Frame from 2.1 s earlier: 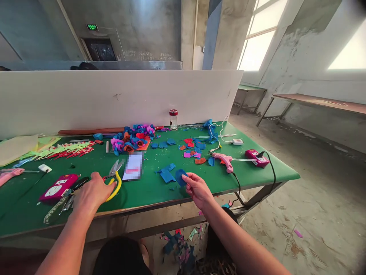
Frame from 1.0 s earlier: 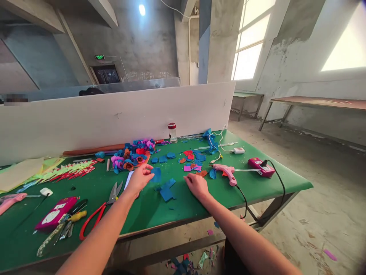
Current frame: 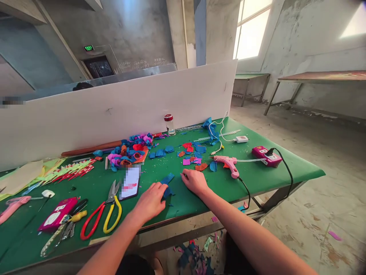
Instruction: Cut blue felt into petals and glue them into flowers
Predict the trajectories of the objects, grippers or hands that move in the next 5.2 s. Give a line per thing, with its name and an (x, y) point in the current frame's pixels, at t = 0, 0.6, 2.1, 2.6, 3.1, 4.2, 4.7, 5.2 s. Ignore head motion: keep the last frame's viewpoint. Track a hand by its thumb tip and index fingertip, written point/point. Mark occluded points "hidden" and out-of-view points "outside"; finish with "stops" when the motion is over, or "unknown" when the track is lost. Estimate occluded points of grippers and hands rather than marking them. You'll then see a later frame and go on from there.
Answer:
folded blue felt piece: (166, 186) (171, 200) (184, 192) stops
left hand: (164, 197)/(169, 189) (163, 207)/(164, 201) (149, 158)/(150, 159) (161, 153)/(160, 150) (158, 149)/(157, 148) (178, 199)/(184, 199) (176, 199)/(180, 200) (183, 200)/(186, 196)
right hand: (183, 175)/(184, 178) (175, 208)/(178, 203) (192, 183)/(192, 186) (191, 182)/(190, 187) (192, 181)/(191, 187) (198, 181)/(194, 185) (189, 190)/(189, 187) (195, 182)/(191, 186)

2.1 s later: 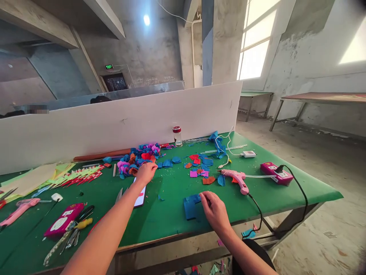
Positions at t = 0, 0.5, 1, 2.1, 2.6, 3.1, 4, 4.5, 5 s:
left hand: (157, 167)/(158, 168) (169, 163)/(168, 160) (167, 159)/(165, 158) (187, 211)/(193, 212) (184, 212)/(189, 213) (192, 213)/(195, 209) (164, 160)/(166, 161) (176, 158)/(175, 155) (175, 158)/(175, 159)
right hand: (201, 195)/(200, 199) (200, 195)/(199, 200) (201, 193)/(200, 199) (207, 194)/(203, 198) (198, 203)/(197, 200) (204, 195)/(200, 198) stops

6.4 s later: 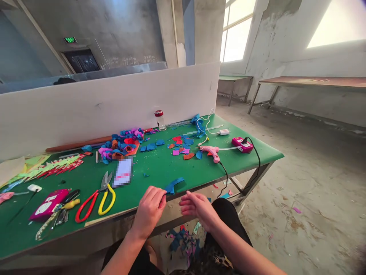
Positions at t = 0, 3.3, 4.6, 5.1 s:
scissors with red and yellow handles: (102, 191) (162, 259) hidden hidden
folded blue felt piece: (173, 186) (193, 215) stops
left hand: (165, 197)/(170, 196) outside unknown
right hand: (186, 187)/(183, 197) (189, 216)/(194, 218) (186, 219)/(189, 223) (187, 219)/(189, 224)

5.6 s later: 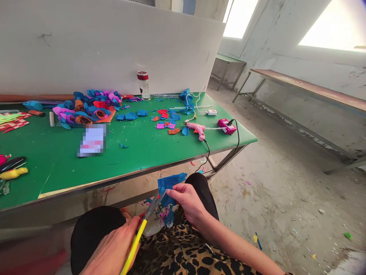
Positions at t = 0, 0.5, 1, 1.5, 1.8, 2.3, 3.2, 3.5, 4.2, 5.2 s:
scissors with red and yellow handles: (145, 218) (139, 210) (139, 197) (130, 198) (141, 192) (144, 192) (141, 192) (142, 193) (145, 194) (159, 214)
folded blue felt piece: (169, 188) (168, 190) (161, 195) (155, 196) (165, 195) (168, 192) (169, 194) (169, 193) (170, 194) (183, 187)
left hand: (137, 237)/(144, 232) (145, 221)/(143, 219) (157, 202)/(150, 195) (153, 203)/(149, 194) (163, 200)/(158, 190) (166, 198)/(161, 193) (164, 198)/(157, 190) (165, 200)/(159, 193) (166, 200)/(159, 192) (156, 226)/(156, 223)
right hand: (165, 191)/(166, 196) (165, 192)/(168, 198) (160, 199)/(162, 202) (226, 184)/(228, 192) (178, 196)/(170, 199) (167, 195)/(169, 202) (169, 199)/(171, 203) (169, 198)/(171, 203) (168, 199)/(172, 202) (181, 188)/(184, 191)

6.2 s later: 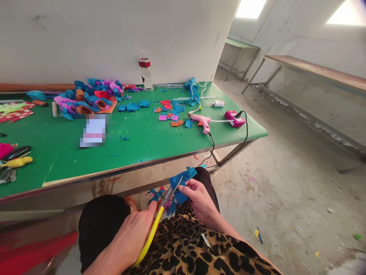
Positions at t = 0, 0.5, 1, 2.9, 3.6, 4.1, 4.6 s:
scissors with red and yellow handles: (161, 206) (159, 210) (157, 215) (152, 227) (151, 227) (147, 203) (153, 188)
folded blue felt piece: (181, 184) (180, 187) (180, 189) (178, 204) (178, 205) (174, 201) (170, 195)
left hand: (158, 218)/(158, 217) (152, 225)/(155, 221) (145, 229)/(152, 221) (144, 238)/(142, 240) (148, 242)/(143, 249) (158, 215)/(154, 207) (167, 194)/(160, 191)
right hand: (180, 186)/(182, 188) (179, 190)/(183, 191) (179, 194)/(178, 194) (178, 214)/(176, 210) (177, 215)/(179, 212) (173, 196)/(175, 198) (172, 191)/(171, 192)

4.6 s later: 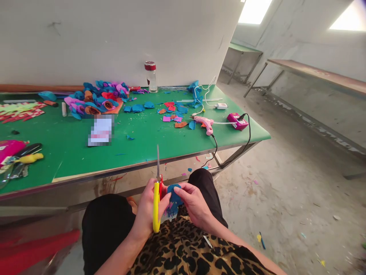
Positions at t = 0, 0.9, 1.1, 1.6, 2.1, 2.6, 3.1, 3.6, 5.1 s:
scissors with red and yellow handles: (158, 186) (157, 210) (161, 209) (163, 209) (163, 209) (161, 210) (151, 203) (160, 189) (163, 210)
folded blue felt piece: (174, 193) (181, 191) (180, 192) (181, 195) (181, 196) (181, 196) (180, 195) (176, 193) (186, 188)
left hand: (171, 192)/(165, 190) (150, 222)/(153, 217) (154, 222)/(157, 217) (154, 221)/(158, 218) (155, 222)/(158, 218) (156, 222)/(157, 223) (158, 211)/(156, 210) (170, 196)/(164, 191) (154, 221)/(157, 217)
right hand: (176, 190)/(175, 191) (182, 186)/(185, 188) (182, 188)/(185, 189) (183, 188)/(185, 190) (183, 188)/(186, 190) (183, 189)/(185, 190) (183, 187)/(186, 189) (181, 186)/(180, 187) (184, 187)/(183, 185)

